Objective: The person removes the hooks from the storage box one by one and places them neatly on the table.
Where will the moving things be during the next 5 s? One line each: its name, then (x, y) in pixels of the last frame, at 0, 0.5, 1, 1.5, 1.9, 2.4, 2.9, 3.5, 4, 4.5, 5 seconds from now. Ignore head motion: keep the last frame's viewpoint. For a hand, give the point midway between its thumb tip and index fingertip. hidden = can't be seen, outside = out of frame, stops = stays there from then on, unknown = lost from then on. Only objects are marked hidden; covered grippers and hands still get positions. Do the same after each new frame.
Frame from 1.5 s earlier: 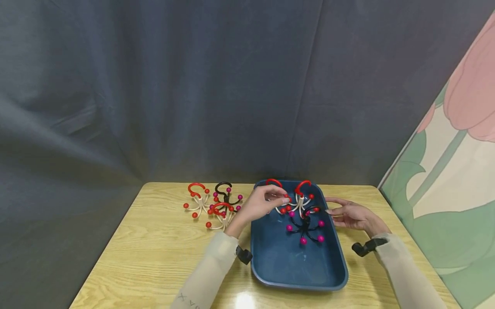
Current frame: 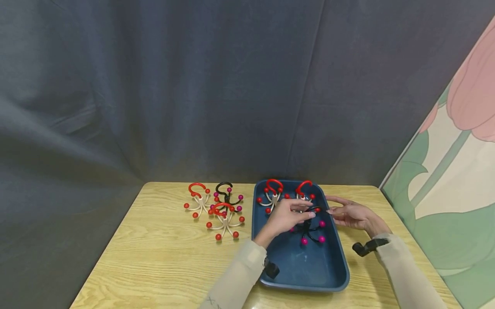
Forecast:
black hook with pink balls: (306, 227) (306, 227) (306, 227) (307, 226) (309, 224) (309, 222) (305, 220) (282, 213) (259, 209) (236, 210) (216, 212)
left hand: (319, 209) (318, 210) (319, 210) (318, 208) (320, 207) (320, 203) (316, 199) (287, 190) (264, 189) (237, 191) (212, 192)

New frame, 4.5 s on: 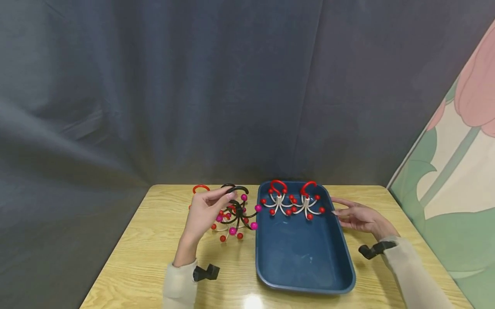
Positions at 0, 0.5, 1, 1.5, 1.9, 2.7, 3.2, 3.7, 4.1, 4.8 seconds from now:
black hook with pink balls: (239, 211) (219, 213) (205, 215) (197, 217) (194, 218) (190, 219) (195, 222) stops
left hand: (240, 192) (215, 193) (199, 194) (192, 198) (188, 199) (188, 204) (192, 206) (194, 209) (192, 208) (190, 206)

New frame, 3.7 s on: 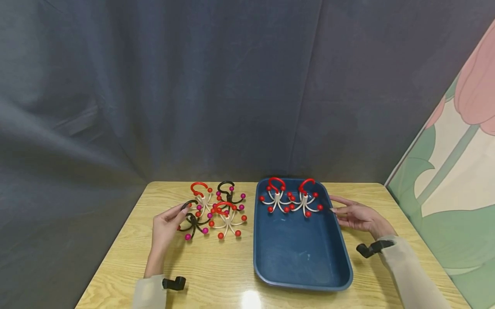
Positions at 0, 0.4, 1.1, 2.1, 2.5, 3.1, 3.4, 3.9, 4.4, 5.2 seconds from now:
left hand: (192, 207) (190, 206) (188, 204) (210, 184) (234, 180) (267, 173) (273, 172) (279, 173) (282, 177) (283, 180)

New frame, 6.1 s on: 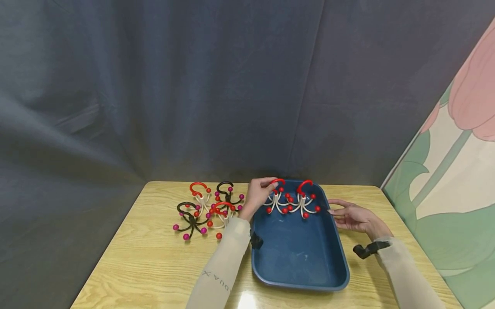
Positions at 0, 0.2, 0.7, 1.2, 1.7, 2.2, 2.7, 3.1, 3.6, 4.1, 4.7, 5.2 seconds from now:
white and red hook: (276, 198) (276, 198) (276, 196) (278, 194) (277, 193) (273, 197) (259, 202) (244, 214) (229, 231) (222, 240) (220, 244) (221, 245)
left hand: (283, 182) (282, 180) (283, 178) (283, 174) (284, 174) (282, 175) (267, 179) (251, 192) (235, 210) (226, 220) (224, 225) (225, 229)

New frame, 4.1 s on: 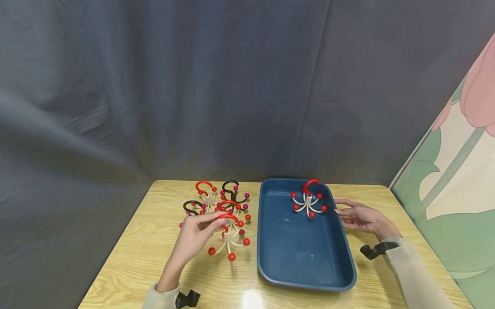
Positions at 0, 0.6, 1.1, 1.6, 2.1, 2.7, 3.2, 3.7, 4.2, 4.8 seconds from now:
left hand: (232, 218) (230, 224) (230, 227) (230, 228) (229, 229) (228, 228) (231, 230) (241, 223) (254, 214) (285, 196)

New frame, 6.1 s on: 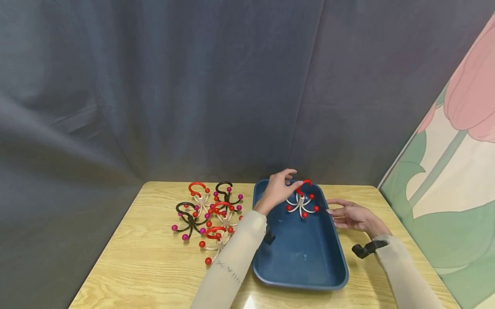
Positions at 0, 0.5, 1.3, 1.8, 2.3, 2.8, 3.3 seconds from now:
left hand: (305, 177) (308, 179) (313, 182) (313, 183) (312, 181) (310, 177) (306, 174)

